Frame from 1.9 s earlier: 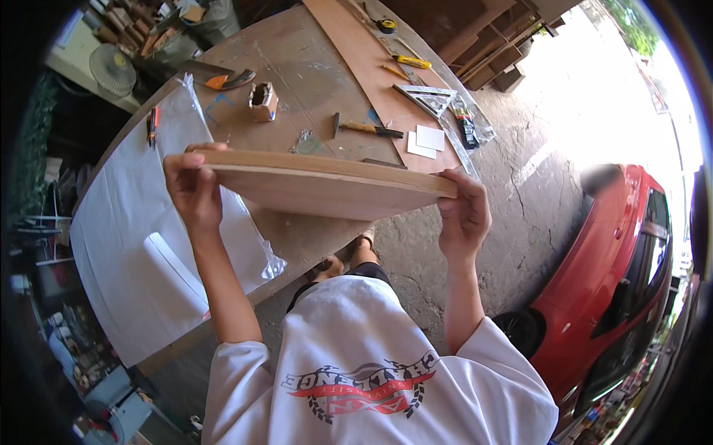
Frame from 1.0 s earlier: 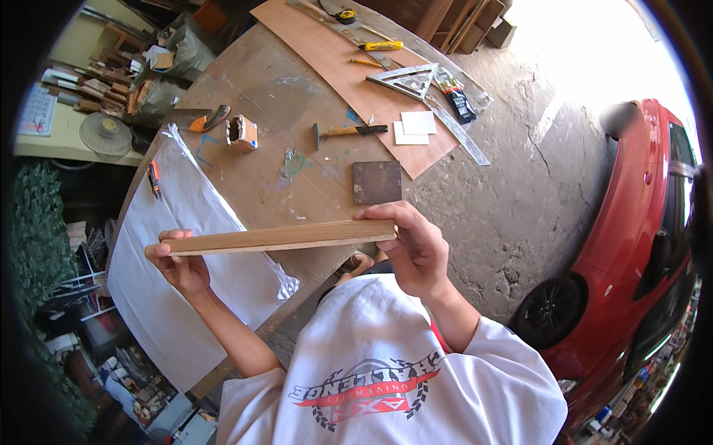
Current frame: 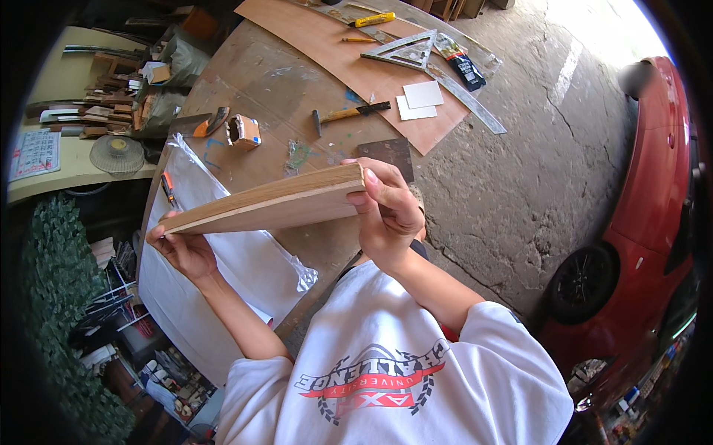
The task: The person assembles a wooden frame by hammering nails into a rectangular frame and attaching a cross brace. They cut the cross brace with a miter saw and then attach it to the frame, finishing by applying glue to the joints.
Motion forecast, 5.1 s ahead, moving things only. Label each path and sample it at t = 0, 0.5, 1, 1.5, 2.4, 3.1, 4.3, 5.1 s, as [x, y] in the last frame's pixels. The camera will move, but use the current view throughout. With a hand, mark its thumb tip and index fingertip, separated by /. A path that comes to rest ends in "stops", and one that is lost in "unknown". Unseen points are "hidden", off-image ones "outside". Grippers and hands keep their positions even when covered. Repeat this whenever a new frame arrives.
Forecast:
plywood panel with wooden edging: [278, 214] [292, 226] [247, 225] [287, 236] [285, 249] [285, 249] [285, 249] hidden
L-shaped wooden frame piece: [273, 191] [256, 214] [160, 217] hidden [588, 134] outside outside outside
left hand: [167, 239]/[159, 230] [183, 247]/[162, 214] [211, 273]/[214, 255] [233, 280]/[241, 276] [573, 72]/[569, 78] outside outside outside
right hand: [352, 192]/[361, 176] [385, 208]/[385, 183] [193, 176]/[200, 164] unknown

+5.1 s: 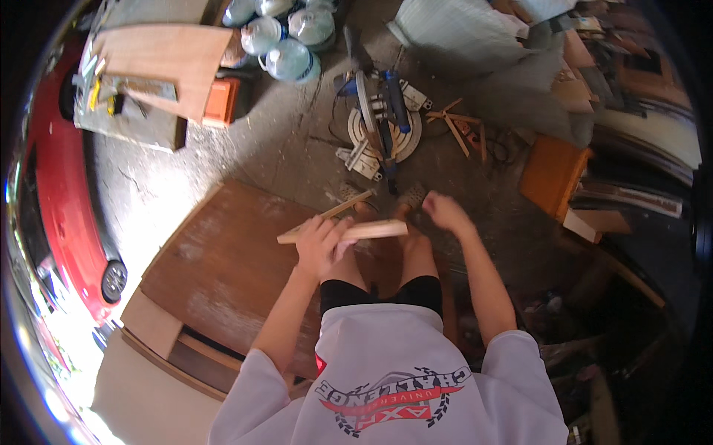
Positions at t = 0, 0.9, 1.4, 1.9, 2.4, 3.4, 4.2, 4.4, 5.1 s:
L-shaped wooden frame piece: [345, 230] [349, 195] [351, 176] stops
blue and silver miter saw: [379, 117] [384, 106] [385, 100] [391, 96] [393, 109] [396, 134] stops
left hand: [358, 239]/[351, 220] [377, 182]/[377, 166] [379, 152]/[381, 138] [376, 145]/[376, 134] [379, 146]/[377, 137] stops
right hand: [426, 204]/[428, 201] [390, 69]/[397, 63] [392, 56]/[400, 53] [399, 55]/[408, 52] [411, 75]/[414, 75] [420, 147]/[433, 139] [418, 142]/[431, 130] [419, 146]/[431, 134] [421, 148]/[437, 139]

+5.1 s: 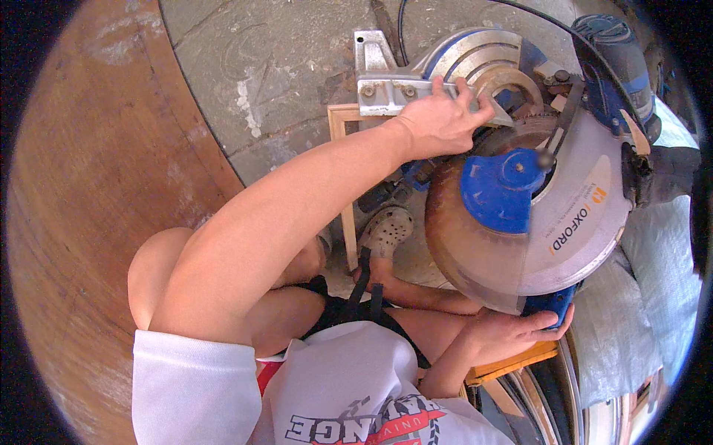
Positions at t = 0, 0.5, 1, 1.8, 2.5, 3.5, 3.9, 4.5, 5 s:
blue and silver miter saw: [528, 187] [530, 187] [527, 187] [532, 189] [529, 189] [525, 187] [521, 184] [521, 182] [513, 180]
right hand: [562, 318]/[569, 305] [566, 321]/[572, 308] [560, 318]/[564, 306] [564, 342]/[581, 306] [563, 343]/[575, 303] [541, 323]/[578, 317] [544, 317]/[566, 304] [539, 334]/[553, 297] [524, 324]/[543, 288]

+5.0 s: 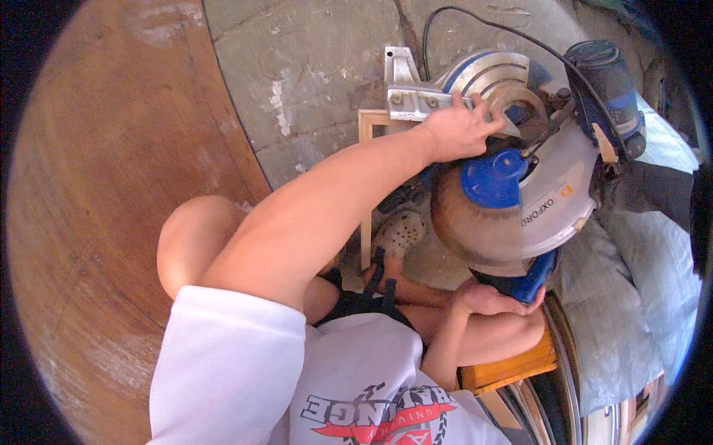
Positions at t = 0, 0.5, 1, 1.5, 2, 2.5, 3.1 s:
L-shaped wooden frame piece: [367, 119] [368, 119] [367, 118] [367, 118] [369, 115] [371, 116] [323, 187]
blue and silver miter saw: [518, 181] [544, 190] [529, 184] [518, 182] [591, 184] [613, 169] [613, 169]
left hand: [469, 142]/[467, 131] [467, 140]/[464, 128] [469, 141]/[465, 130] [468, 139]/[465, 127] [464, 136]/[463, 127] [463, 138]/[469, 126] [324, 197]/[311, 130]
right hand: [527, 317]/[545, 286] [583, 324]/[588, 293] [557, 316]/[553, 277] [519, 309]/[536, 281] [666, 275]/[658, 244] [362, 210]/[383, 197] [321, 265]/[340, 257]

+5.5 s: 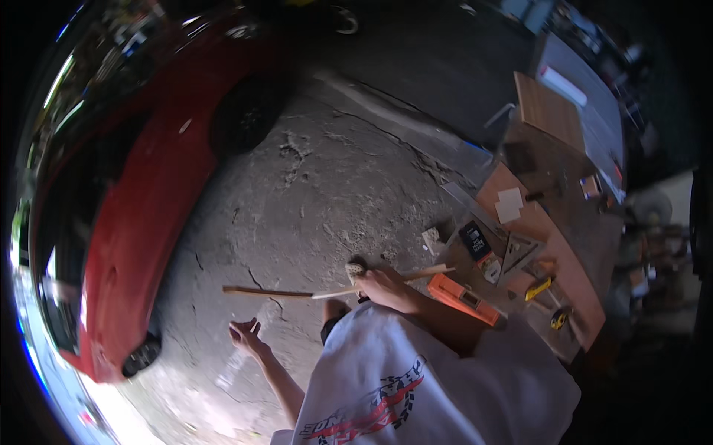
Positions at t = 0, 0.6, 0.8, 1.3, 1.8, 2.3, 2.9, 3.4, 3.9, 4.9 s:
plywood panel with wooden edging: [548, 111] [548, 111] [548, 111] [548, 111] [548, 111] [552, 109] [579, 94] [584, 90] [592, 99] [585, 132]
L-shaped wooden frame piece: [317, 296] [291, 93] [316, 71] [479, 33] [556, 72] [586, 115] [616, 127] [620, 151] [598, 84] [598, 84]
left hand: [237, 322]/[243, 323] [278, 73]/[296, 83] [323, 56]/[326, 62] [423, 47]/[425, 54] [510, 93]/[505, 101] [530, 79]/[531, 83] [579, 70]/[579, 73] [582, 66]/[580, 65] [562, 77]/[574, 82] [570, 69]/[571, 86]
right hand: [366, 293]/[369, 286] [335, 158]/[344, 156] [357, 143]/[365, 137] [474, 116]/[480, 114] [512, 137]/[519, 141] [525, 145]/[526, 154] [558, 181]/[557, 191] [562, 202]/[563, 210] [587, 169]/[576, 165] [573, 115]/[577, 123]

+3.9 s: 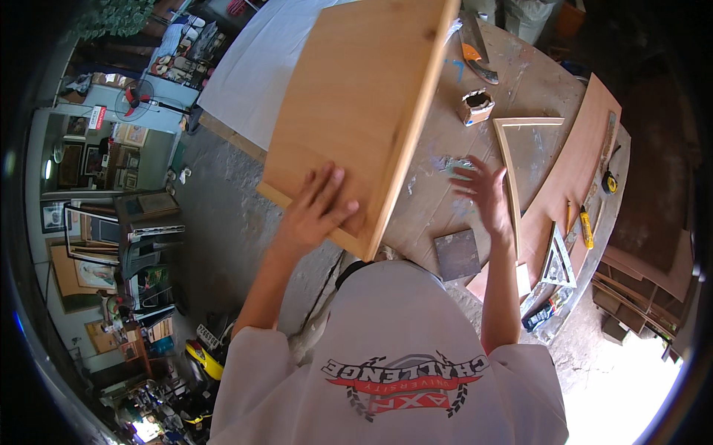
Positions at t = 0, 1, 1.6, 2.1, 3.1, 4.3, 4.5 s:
plywood panel with wooden edging: [356, 117] [418, 137] [357, 112] [347, 110] [354, 123] [368, 173] [367, 172]
left hand: [340, 212]/[352, 194] [290, 150]/[320, 141] [254, 143]/[279, 131] [245, 141]/[272, 134] [254, 144]/[280, 132] [324, 221]/[336, 218] [312, 237]/[328, 239]
right hand: [501, 170]/[471, 159] [431, 216]/[440, 197] [304, 200]/[295, 168] [299, 198]/[290, 171] [434, 286]/[407, 255] [542, 331]/[550, 326] [539, 332]/[545, 330]

